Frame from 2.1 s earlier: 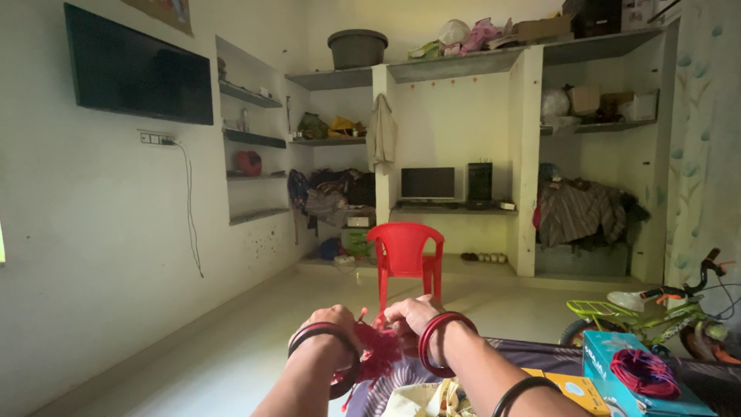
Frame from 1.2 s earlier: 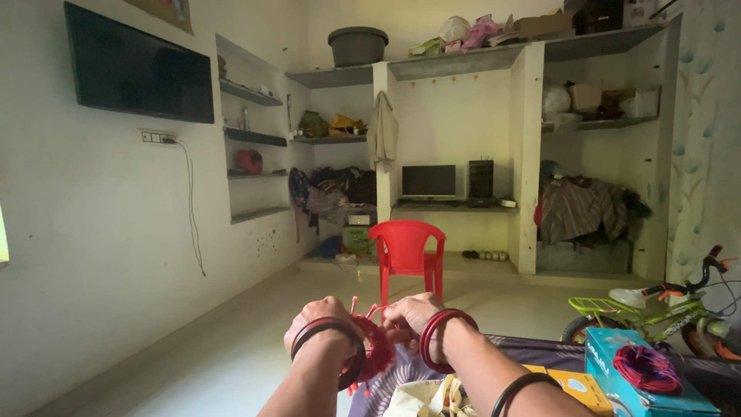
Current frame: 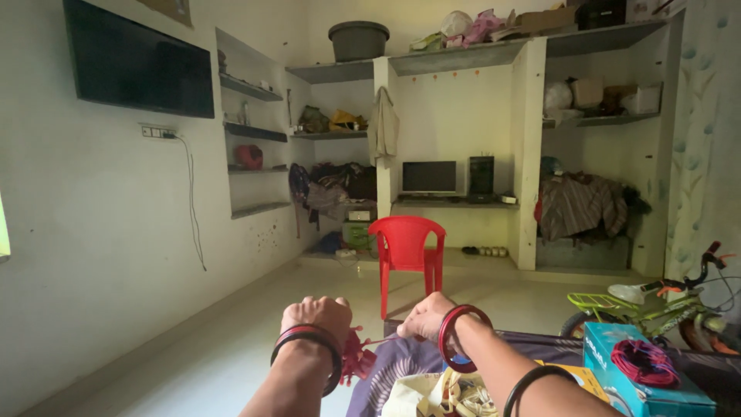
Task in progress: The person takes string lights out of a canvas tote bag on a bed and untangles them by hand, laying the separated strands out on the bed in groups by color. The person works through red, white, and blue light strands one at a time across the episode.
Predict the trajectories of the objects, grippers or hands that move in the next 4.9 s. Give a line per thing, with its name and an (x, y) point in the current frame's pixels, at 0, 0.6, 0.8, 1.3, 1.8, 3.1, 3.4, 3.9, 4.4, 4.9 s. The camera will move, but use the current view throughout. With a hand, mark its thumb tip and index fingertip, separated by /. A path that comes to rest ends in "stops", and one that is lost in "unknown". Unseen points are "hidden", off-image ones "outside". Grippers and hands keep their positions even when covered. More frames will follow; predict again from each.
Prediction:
red string lights coil: (355, 357) (344, 304) (353, 304) (358, 301) (330, 314) (275, 326) (259, 334) (301, 326) (300, 356) (307, 380)
left hand: (337, 320)/(333, 315) (337, 299)/(327, 306) (352, 298)/(356, 305) (345, 302)/(342, 305) (317, 334)/(304, 332) (307, 352)/(304, 334) (283, 347)/(283, 333) (293, 319)/(284, 328) (294, 351)/(280, 356) (293, 375)/(308, 359)
right hand: (401, 328)/(403, 328) (401, 295)/(394, 294) (397, 296)/(392, 301) (393, 336)/(379, 346) (385, 292)/(380, 295) (280, 318)/(290, 315) (297, 308)/(304, 312) (319, 288)/(319, 297) (336, 299)/(341, 306) (358, 330)/(366, 332)

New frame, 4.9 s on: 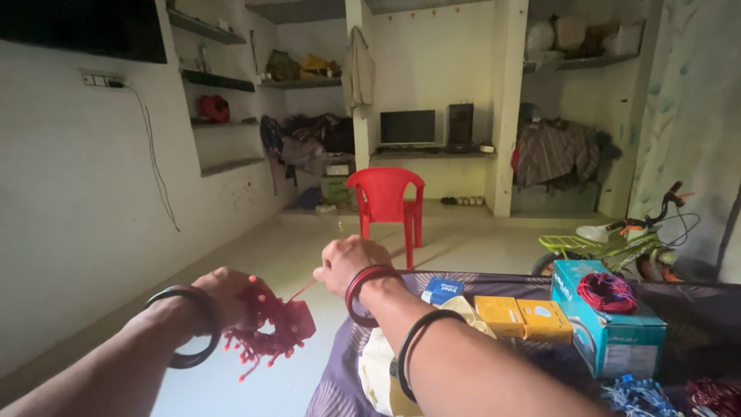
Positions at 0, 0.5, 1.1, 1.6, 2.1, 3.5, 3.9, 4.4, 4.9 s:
red string lights coil: (269, 324) (272, 293) (262, 337) (236, 298) (243, 273) (237, 254) (239, 264) stops
left hand: (253, 320)/(271, 304) (282, 291)/(288, 289) (262, 278)/(268, 286) (228, 263)/(230, 278) (262, 266)/(261, 271) (239, 250)/(227, 237) (242, 251)/(234, 243) (242, 247)/(232, 267) (249, 247)/(242, 264)
right hand: (321, 272)/(331, 274) (313, 310)/(326, 292) (325, 264)/(341, 266) (257, 245)/(267, 256) (244, 292)/(255, 302) (290, 245)/(286, 230) (274, 252)/(266, 246) (253, 246)/(254, 250) (256, 247)/(255, 247)

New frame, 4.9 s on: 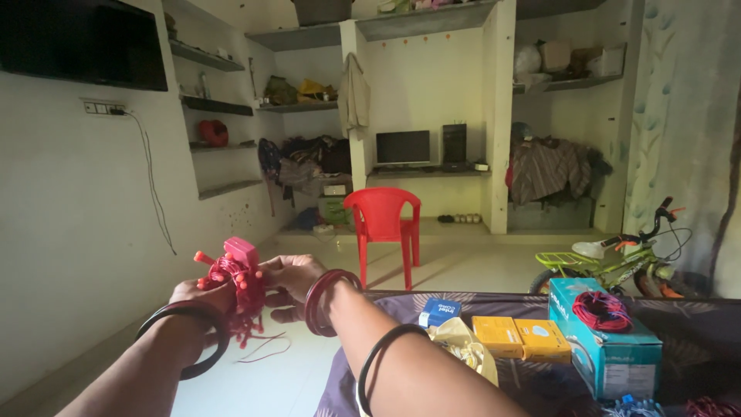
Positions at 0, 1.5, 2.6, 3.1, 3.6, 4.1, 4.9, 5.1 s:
red string lights coil: (241, 287) (224, 330) (91, 343) (122, 292) (198, 296) (248, 403) outside outside
left hand: (249, 275)/(243, 291) (233, 314)/(228, 331) (125, 323)/(117, 342) (174, 289)/(163, 307) (209, 296)/(200, 295) (255, 379)/(255, 388) (255, 412)/outside outside
right hand: (256, 275)/(255, 275) (234, 303)/(235, 313) (148, 321)/(144, 325) (154, 334)/(154, 345) (228, 349)/(222, 345) outside/(261, 409) outside outside

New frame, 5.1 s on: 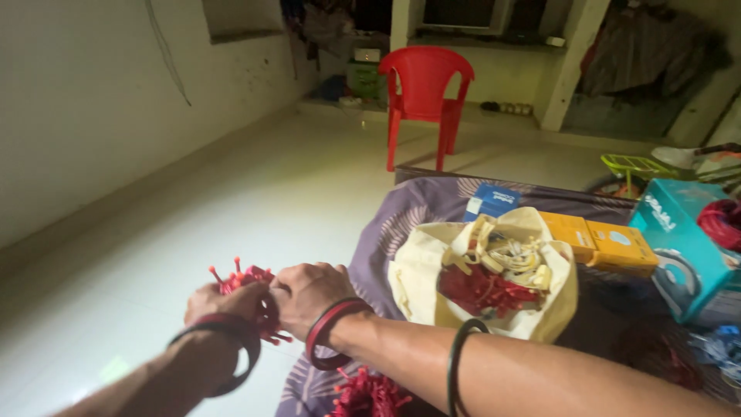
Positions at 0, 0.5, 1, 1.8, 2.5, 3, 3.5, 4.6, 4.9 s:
red string lights coil: (255, 299) (219, 356) (205, 348) (247, 330) (243, 338) (252, 314) (257, 321) (248, 325) (253, 313)
left hand: (264, 284)/(257, 294) (229, 336)/(227, 343) (204, 369)/(191, 346) (240, 344)/(234, 335) (246, 352)/(229, 344) (236, 340)/(222, 327) (226, 359)/(223, 370) (246, 251)/(252, 267) (249, 256)/(267, 290)
right hand: (270, 288)/(270, 293) (243, 360)/(246, 353) (208, 386)/(236, 371) (264, 361)/(274, 345) (261, 375)/(273, 345) (276, 332)/(281, 315) (288, 327)/(290, 317) (269, 318)/(267, 302) (272, 286)/(277, 272)

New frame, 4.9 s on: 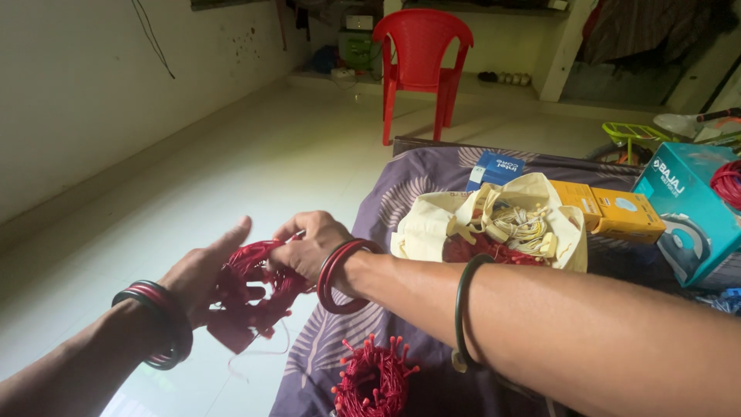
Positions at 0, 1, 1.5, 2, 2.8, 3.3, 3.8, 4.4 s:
red string lights coil: (255, 290) (312, 289) (335, 314) (338, 337) (350, 318) (350, 318) hidden hidden
cream canvas tote bag: (490, 232) (490, 232) (490, 232) (490, 232) (490, 232) (490, 232) (491, 227) (468, 239)
left hand: (247, 230)/(268, 266) (303, 284)/(312, 294) (335, 330)/(334, 330) (326, 328)/(327, 356) (345, 297)/(329, 260) (386, 203)/(399, 171) (443, 284)/(450, 256) (400, 289)/(388, 242)
right hand: (273, 261)/(278, 246) (324, 294)/(338, 254) (350, 299)/(352, 278) (346, 326)/(358, 317) (385, 314)/(348, 265) (443, 231)/(420, 205) (465, 263)/(446, 222) (443, 274)/(420, 242)

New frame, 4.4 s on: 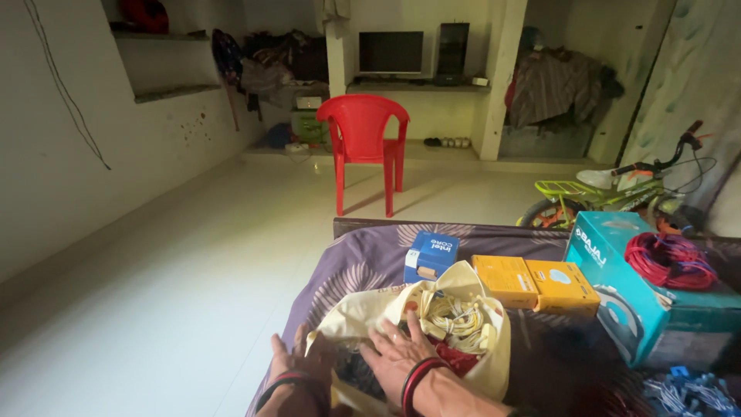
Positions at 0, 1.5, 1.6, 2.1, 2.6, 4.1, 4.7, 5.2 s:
cream white string lights coil: (454, 317) (464, 316) (460, 316) (462, 330) (423, 265) (235, 369) (228, 317) (213, 357)
cream canvas tote bag: (405, 345) (410, 347) (410, 349) (433, 356) (434, 363) stops
left hand: (343, 406)/(330, 345) (448, 363)/(450, 326) (456, 365)/(454, 325) (428, 342)/(446, 310) (407, 257)/(386, 222) (247, 348)/(249, 333) (230, 333)/(203, 315) (239, 376)/(212, 319)
right hand: (389, 381)/(364, 344) (464, 346)/(463, 329) (469, 356)/(465, 330) (482, 352)/(481, 340) (428, 244)/(444, 271) (277, 306)/(288, 331) (236, 344)/(270, 312) (206, 375)/(237, 326)

